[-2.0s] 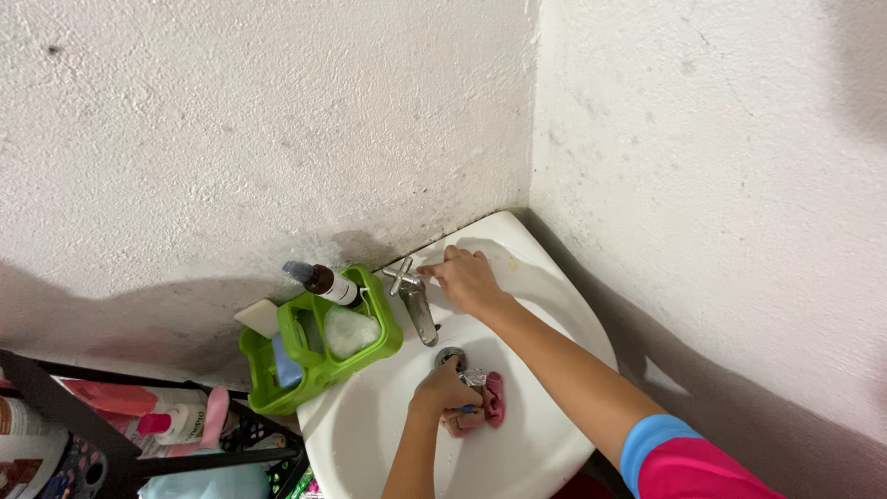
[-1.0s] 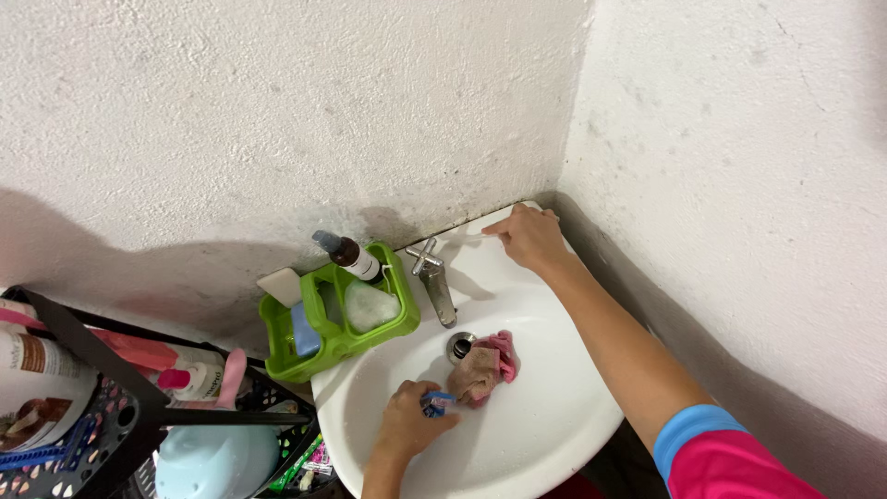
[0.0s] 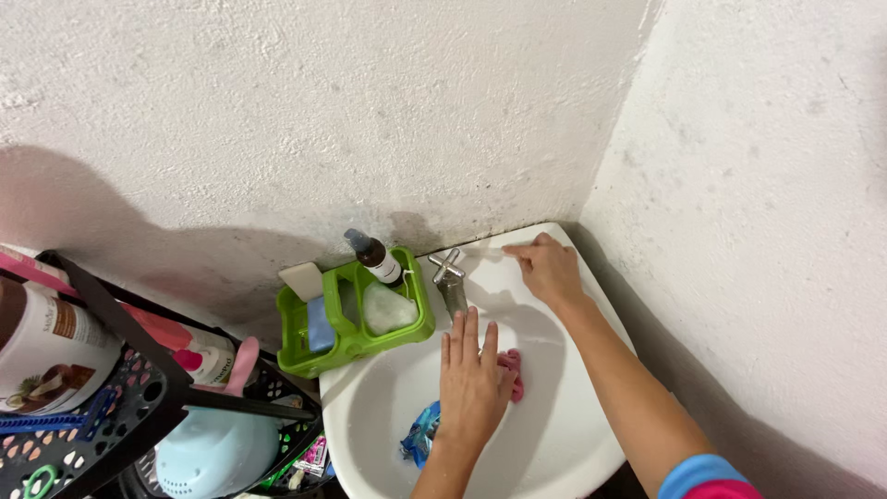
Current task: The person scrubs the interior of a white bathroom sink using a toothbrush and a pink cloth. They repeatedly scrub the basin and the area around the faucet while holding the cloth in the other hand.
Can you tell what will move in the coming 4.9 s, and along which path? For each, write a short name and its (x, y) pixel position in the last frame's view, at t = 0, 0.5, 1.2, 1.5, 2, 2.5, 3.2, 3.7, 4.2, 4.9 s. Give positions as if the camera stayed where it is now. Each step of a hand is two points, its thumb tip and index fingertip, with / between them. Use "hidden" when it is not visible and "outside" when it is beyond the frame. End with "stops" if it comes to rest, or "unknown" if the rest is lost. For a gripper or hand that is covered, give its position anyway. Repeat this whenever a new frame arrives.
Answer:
white toothbrush: (498, 251) (498, 257) (469, 271) (501, 269) (492, 288) (486, 298) (468, 278) (455, 264) (459, 270) (476, 260)
left hand: (507, 377)/(491, 329) (504, 377)/(491, 335) (515, 372)/(502, 337) (516, 353)/(496, 315) (515, 363)/(498, 325) (511, 365)/(499, 339) (515, 381)/(491, 326) (488, 387)/(473, 360) (486, 388)/(465, 357) (521, 372)/(512, 338)
right hand: (516, 263)/(500, 256) (516, 269)/(502, 258) (492, 285)/(475, 271) (518, 285)/(507, 275) (508, 307)/(497, 292) (507, 330)/(493, 295) (477, 305)/(475, 281) (473, 274)/(464, 266) (485, 285)/(466, 266) (493, 274)/(477, 260)

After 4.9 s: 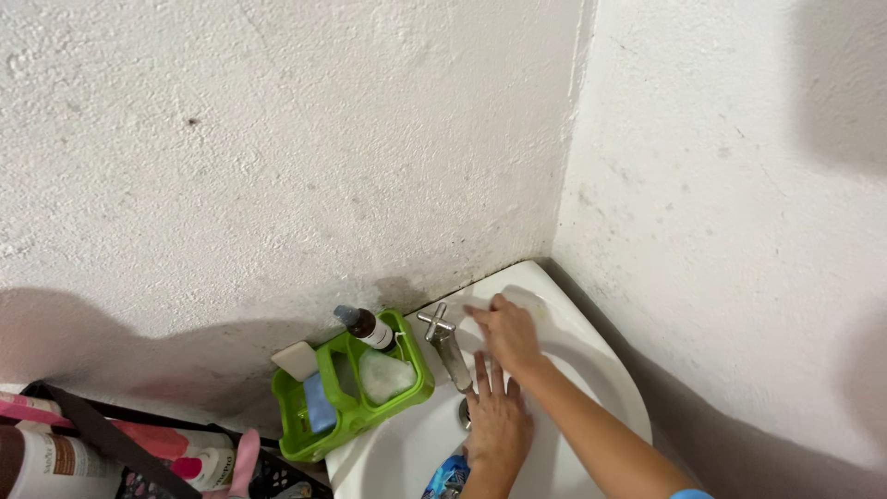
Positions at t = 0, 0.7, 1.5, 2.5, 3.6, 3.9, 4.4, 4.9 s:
white toothbrush: (463, 308) (471, 310) (450, 322) (471, 306) (488, 303) (458, 325) stops
left hand: (524, 415)/(509, 381) (531, 411)/(510, 378) (520, 403)/(506, 384) (530, 410)/(519, 387) (498, 427)/(491, 418) (500, 422)/(492, 411) (501, 428)/(494, 417) (504, 424)/(496, 418)
right hand: (481, 320)/(463, 308) (491, 318)/(475, 309) (471, 332)/(456, 321) (486, 318)/(475, 310) (502, 317)/(492, 310) (477, 339)/(464, 326) (485, 347)/(470, 323) (490, 348)/(469, 321)

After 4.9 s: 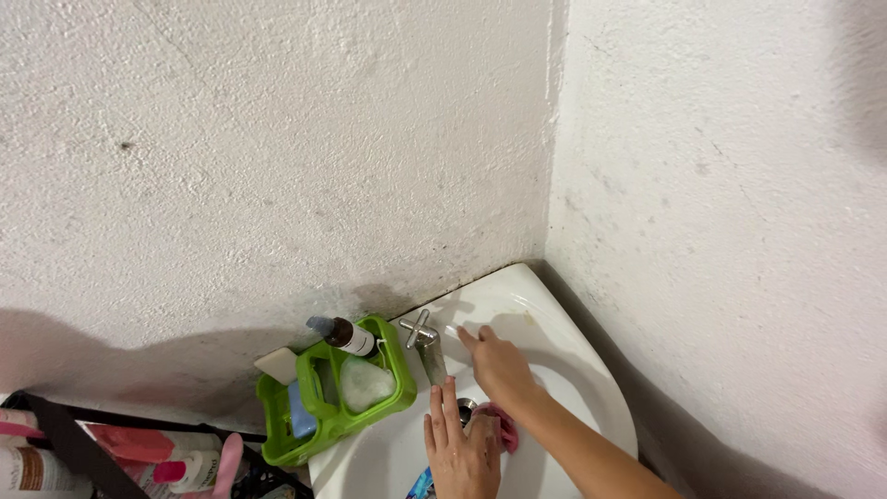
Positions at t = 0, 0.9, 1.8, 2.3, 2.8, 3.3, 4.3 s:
white toothbrush: (453, 330) (460, 308) (524, 289) (532, 288) (519, 302) (545, 326) (468, 340)
right hand: (482, 352)/(461, 324) (490, 309)/(462, 301) (530, 310)/(523, 293) (538, 308)/(536, 289) (530, 331)/(527, 310) (558, 349)/(554, 327) (485, 362)/(478, 338)

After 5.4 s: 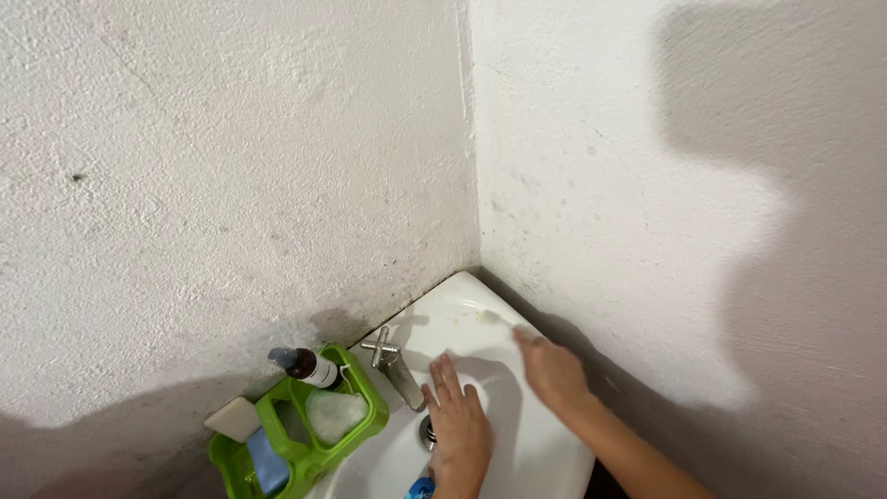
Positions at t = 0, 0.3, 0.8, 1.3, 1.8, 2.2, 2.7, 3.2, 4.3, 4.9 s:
white toothbrush: (507, 326) (465, 295) (472, 292) (486, 281) (489, 274) (487, 274) (497, 277) (494, 282) (488, 284) (482, 299)
left hand: (476, 413)/(462, 395) (476, 410)/(464, 405) (483, 405)/(472, 407) (483, 402)/(474, 407) (484, 400)/(475, 406) (485, 399)/(477, 404) (486, 400)/(478, 402) (485, 400)/(476, 403) (487, 404)/(477, 404) (500, 405)/(482, 387)
right hand: (524, 351)/(515, 333) (483, 322)/(472, 299) (486, 307)/(476, 292) (498, 296)/(492, 285) (498, 286)/(493, 285) (496, 289)/(491, 289) (512, 288)/(507, 287) (509, 296)/(504, 292) (495, 298)/(489, 293) (494, 310)/(488, 300)

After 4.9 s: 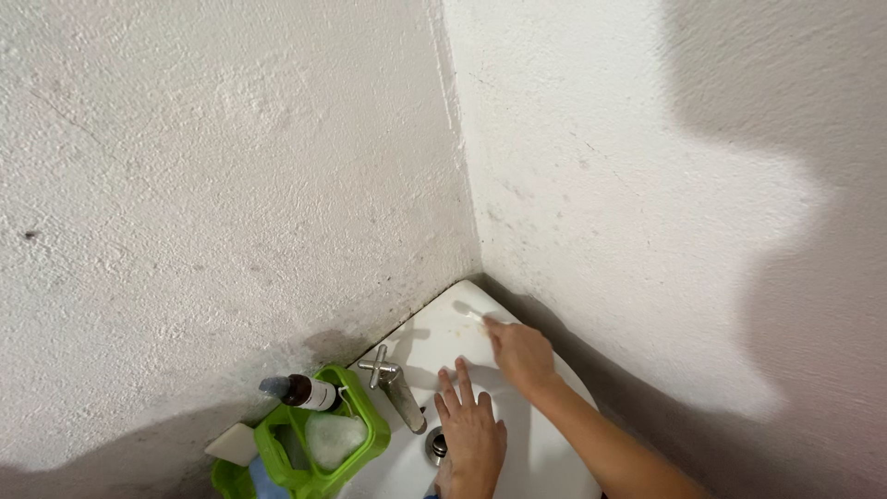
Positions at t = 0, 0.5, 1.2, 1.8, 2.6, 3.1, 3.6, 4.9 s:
white toothbrush: (478, 316) (471, 326) (463, 341) (457, 325) (485, 301) (462, 288) (455, 298) (517, 340)
left hand: (498, 427)/(480, 407) (478, 377)/(477, 367) (460, 353)/(461, 361) (443, 314)/(429, 325) (464, 302)/(456, 306) (447, 292)/(443, 303) (450, 297)/(432, 308) (504, 343)/(480, 348)
right hand: (490, 328)/(485, 316) (485, 356)/(477, 335) (479, 381)/(468, 362) (521, 382)/(510, 368) (520, 379)/(510, 373) (521, 380)/(511, 374) (526, 377)/(513, 371) (527, 428)/(512, 416)

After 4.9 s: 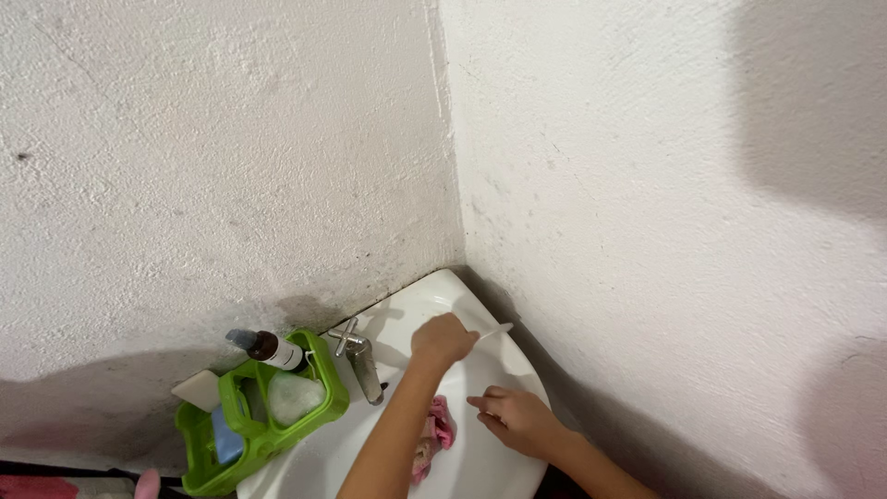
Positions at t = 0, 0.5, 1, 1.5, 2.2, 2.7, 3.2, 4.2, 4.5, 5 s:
white toothbrush: (489, 334) (493, 344) (466, 348) (460, 348) (468, 345) (450, 339) (445, 336) (484, 331) (443, 323) (432, 339)
left hand: (475, 334)/(453, 337) (478, 344)/(466, 352) (450, 358)/(444, 375) (448, 360)/(445, 382) (459, 359)/(457, 378) (440, 353)/(442, 376) (437, 349)/(434, 366) (473, 338)/(466, 358) (436, 329)/(432, 348) (421, 358)/(423, 374)

